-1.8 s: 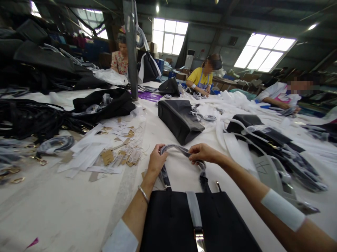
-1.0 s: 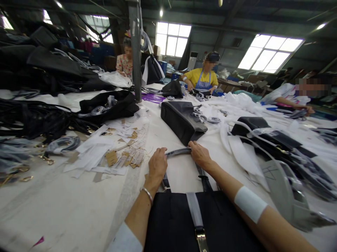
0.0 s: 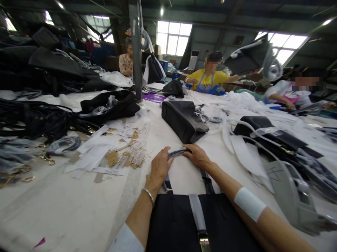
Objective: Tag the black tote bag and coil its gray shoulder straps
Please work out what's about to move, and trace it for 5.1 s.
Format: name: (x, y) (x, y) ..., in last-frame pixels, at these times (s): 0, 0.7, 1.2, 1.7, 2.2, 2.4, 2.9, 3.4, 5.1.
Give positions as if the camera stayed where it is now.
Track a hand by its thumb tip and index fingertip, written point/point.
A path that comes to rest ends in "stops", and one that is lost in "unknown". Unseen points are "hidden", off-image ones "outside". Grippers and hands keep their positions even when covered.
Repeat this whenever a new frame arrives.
black tote bag with gold clasp: (201, 224) (200, 234) (199, 246) outside outside (185, 250) (197, 236) (205, 225) (208, 242)
white foam wrapping strip: hidden hidden hidden hidden hidden hidden hidden (246, 152) (234, 155)
left hand: (170, 158)/(170, 150) (174, 162)/(169, 163) (187, 157)/(186, 158) (188, 157)/(185, 158) (186, 158)/(186, 158) (187, 159)/(185, 158) (183, 158)/(184, 160) stops
right hand: (184, 152)/(182, 148) (187, 153)/(189, 154) (205, 161)/(202, 160) (226, 172)/(223, 165) outside unknown

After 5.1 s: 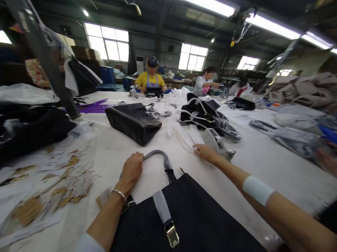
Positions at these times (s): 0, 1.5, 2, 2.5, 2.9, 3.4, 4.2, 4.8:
black tote bag with gold clasp: (176, 220) hidden (166, 174) (168, 182) (169, 190) (174, 211) (170, 206) (175, 213)
coiled gray shoulder strap: (156, 115) (156, 115) (156, 115) (154, 117) (155, 146) (155, 162) (149, 163) (150, 173)
white foam wrapping strip: (183, 137) (168, 125) stops
right hand: (196, 152)/(193, 146) (118, 178)/(114, 174) (155, 123)/(155, 118) (154, 121)/(155, 120) (164, 147)/(156, 147) (158, 159)/(162, 157) (149, 157)/(142, 155) (149, 164)/(151, 160)

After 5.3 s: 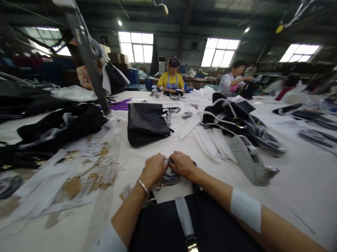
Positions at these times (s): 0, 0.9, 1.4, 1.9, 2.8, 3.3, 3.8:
black tote bag with gold clasp: (190, 225) (194, 220) (191, 216) (170, 212) (170, 208) (169, 211) (187, 220)
coiled gray shoulder strap: (170, 174) (172, 170) (173, 172) (174, 171) (176, 168) (175, 168) (171, 172)
white paper strip: (74, 203) (74, 203) (74, 203) (74, 203) (85, 204) (88, 219) (88, 219)
brown cardboard strip: hidden hidden hidden hidden hidden (69, 182) (132, 160)
left hand: (167, 162)/(165, 163) (166, 162)/(166, 163) (168, 165)/(167, 164) (171, 165)/(171, 163) (171, 165)/(171, 163) (171, 166)/(172, 165) (165, 159)/(168, 156)
right hand: (172, 163)/(172, 162) (217, 156)/(217, 153) unknown

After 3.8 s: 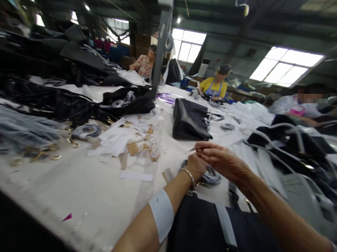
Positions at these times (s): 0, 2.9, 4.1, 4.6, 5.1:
black tote bag with gold clasp: (219, 228) (191, 193) hidden hidden hidden
coiled gray shoulder strap: (210, 175) (205, 175) (210, 173) (208, 166) (209, 174)
brown cardboard strip: (194, 148) hidden (212, 153) (209, 151) (206, 158)
left hand: (205, 161)/(207, 158) (209, 165)/(204, 162) (225, 167)/(210, 165) (215, 158)/(208, 158) (204, 157)/(203, 161)
right hand: (205, 152)/(200, 145) (210, 167)/(205, 163) (203, 166)/(208, 168) (208, 163)/(208, 161) (208, 166)/(204, 165)

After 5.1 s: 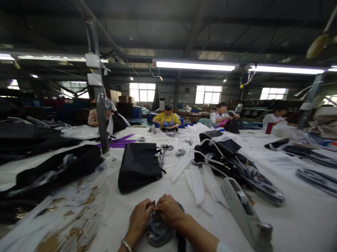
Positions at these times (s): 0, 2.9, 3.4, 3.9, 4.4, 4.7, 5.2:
coiled gray shoulder strap: (160, 228) hidden hidden hidden (162, 236) (159, 236) (157, 236)
brown cardboard strip: (155, 206) hidden hidden hidden (158, 221) (154, 219) (153, 216)

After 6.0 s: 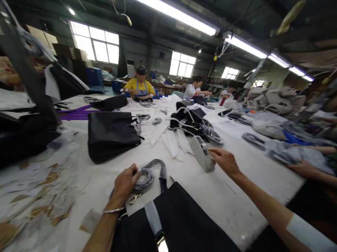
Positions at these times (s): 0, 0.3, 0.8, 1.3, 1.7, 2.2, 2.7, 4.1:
black tote bag with gold clasp: (166, 224) (165, 224) (167, 233) (169, 239) (166, 242) (167, 241) (160, 223) hidden
coiled gray shoulder strap: (142, 180) (142, 179) (141, 180) (144, 179) (143, 183) (143, 185) (145, 185) (132, 186)
right hand: (206, 153)/(205, 152) (212, 154)/(212, 156) (218, 162)/(217, 164) (194, 167)/(194, 168) (138, 169)/(142, 164) (139, 174)/(142, 176) (142, 176)/(137, 173) (140, 175)/(136, 167)

